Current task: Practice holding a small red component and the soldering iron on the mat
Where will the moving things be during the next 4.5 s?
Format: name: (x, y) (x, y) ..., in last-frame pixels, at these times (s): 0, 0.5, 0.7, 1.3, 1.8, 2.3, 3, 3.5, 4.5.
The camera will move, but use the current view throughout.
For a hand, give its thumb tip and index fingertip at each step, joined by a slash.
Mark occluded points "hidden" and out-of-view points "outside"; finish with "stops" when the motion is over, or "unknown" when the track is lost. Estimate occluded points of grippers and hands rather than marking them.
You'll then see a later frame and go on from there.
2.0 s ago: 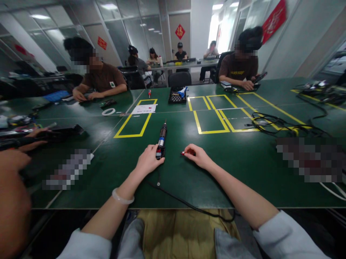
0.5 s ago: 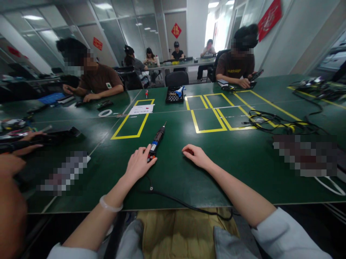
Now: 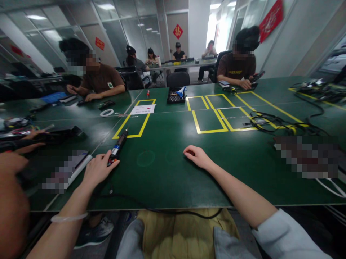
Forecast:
black corded soldering iron with blue label: (117, 147) (116, 147) (116, 147) (116, 147) (116, 147) (116, 147) (116, 148) (125, 146) (183, 140)
small red component: (114, 161) (152, 159) (173, 157) (182, 151) stops
left hand: (118, 161)/(111, 152) (137, 150)/(137, 150) (176, 150)/(179, 146) (181, 148)/(182, 152) (184, 155)/(182, 151) (182, 153)/(181, 151) (117, 164)/(110, 153) (127, 161)/(121, 151) (183, 156)/(181, 143)

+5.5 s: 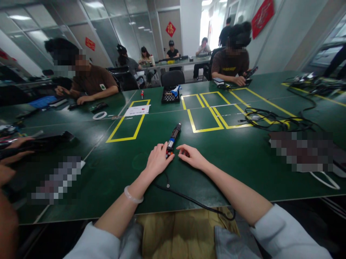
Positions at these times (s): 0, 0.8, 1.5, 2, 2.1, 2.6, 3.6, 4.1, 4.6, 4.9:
black corded soldering iron with blue label: (172, 140) (108, 151) (102, 153) (102, 153) (102, 153) (102, 153) (102, 153) (104, 151) (123, 148) (135, 146)
small red component: (170, 153) (105, 165) (142, 159) (171, 154) (178, 153) stops
left hand: (173, 155)/(168, 143) (109, 165)/(100, 158) (126, 154)/(125, 153) (179, 150)/(181, 145) (177, 148)/(180, 147) (180, 154)/(179, 154) (176, 154)/(174, 151) (115, 160)/(105, 153) unknown

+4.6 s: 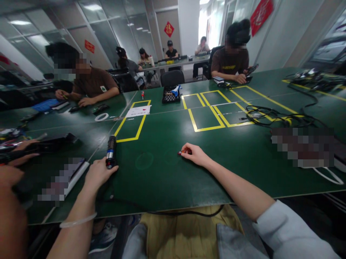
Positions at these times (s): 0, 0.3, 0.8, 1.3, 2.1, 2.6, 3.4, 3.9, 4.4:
black corded soldering iron with blue label: (126, 148) (138, 146) (179, 139) (179, 139) (172, 138) (124, 147) (107, 151) stops
small red component: (180, 153) (180, 152) (181, 151) (181, 153) (169, 153) (121, 162) (110, 159) (178, 154) (179, 151)

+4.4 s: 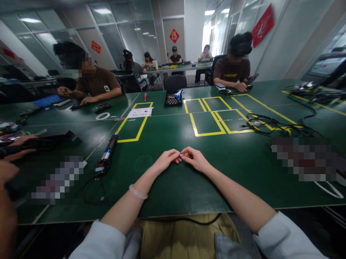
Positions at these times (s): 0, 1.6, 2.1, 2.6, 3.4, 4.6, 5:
black corded soldering iron with blue label: (107, 153) (107, 153) hidden hidden (181, 145) (147, 146) (113, 152)
small red component: (180, 155) (181, 156) (181, 157) (181, 157) (181, 157) (140, 160) (108, 165)
left hand: (180, 153)/(181, 157) (169, 155)/(167, 153) unknown

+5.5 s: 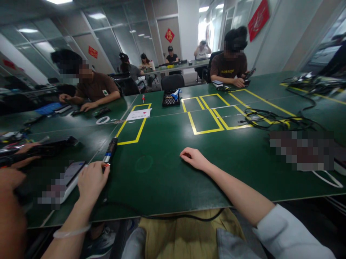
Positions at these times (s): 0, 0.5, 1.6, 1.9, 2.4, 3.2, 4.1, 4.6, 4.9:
black corded soldering iron with blue label: (109, 153) (109, 153) (109, 153) (109, 153) (109, 153) (110, 156) (177, 144) stops
small red component: (106, 165) (175, 158) (179, 156) stops
left hand: (110, 166)/(106, 166) (176, 153)/(179, 149) (180, 159)/(179, 156) (180, 159)/(178, 156) (165, 150)/(165, 148) (115, 170)/(107, 162) (179, 161)/(175, 148) stops

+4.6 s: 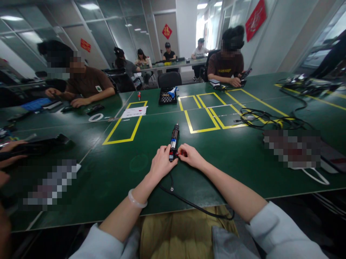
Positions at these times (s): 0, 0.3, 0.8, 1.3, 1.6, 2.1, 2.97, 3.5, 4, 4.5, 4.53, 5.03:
black corded soldering iron with blue label: (174, 142) (173, 142) (174, 143) (174, 142) (164, 142) (112, 150) (94, 158) stops
small red component: (177, 154) (176, 153) (176, 155) (174, 154) (162, 155) (109, 164) (149, 158) (175, 155) stops
left hand: (176, 159)/(172, 145) (177, 159)/(172, 145) (178, 159)/(172, 144) (176, 155)/(171, 143) (165, 156)/(159, 144) (116, 164)/(107, 156) (149, 152)/(151, 151) (176, 154)/(176, 155) (174, 152)/(175, 156) (176, 157)/(175, 153) stops

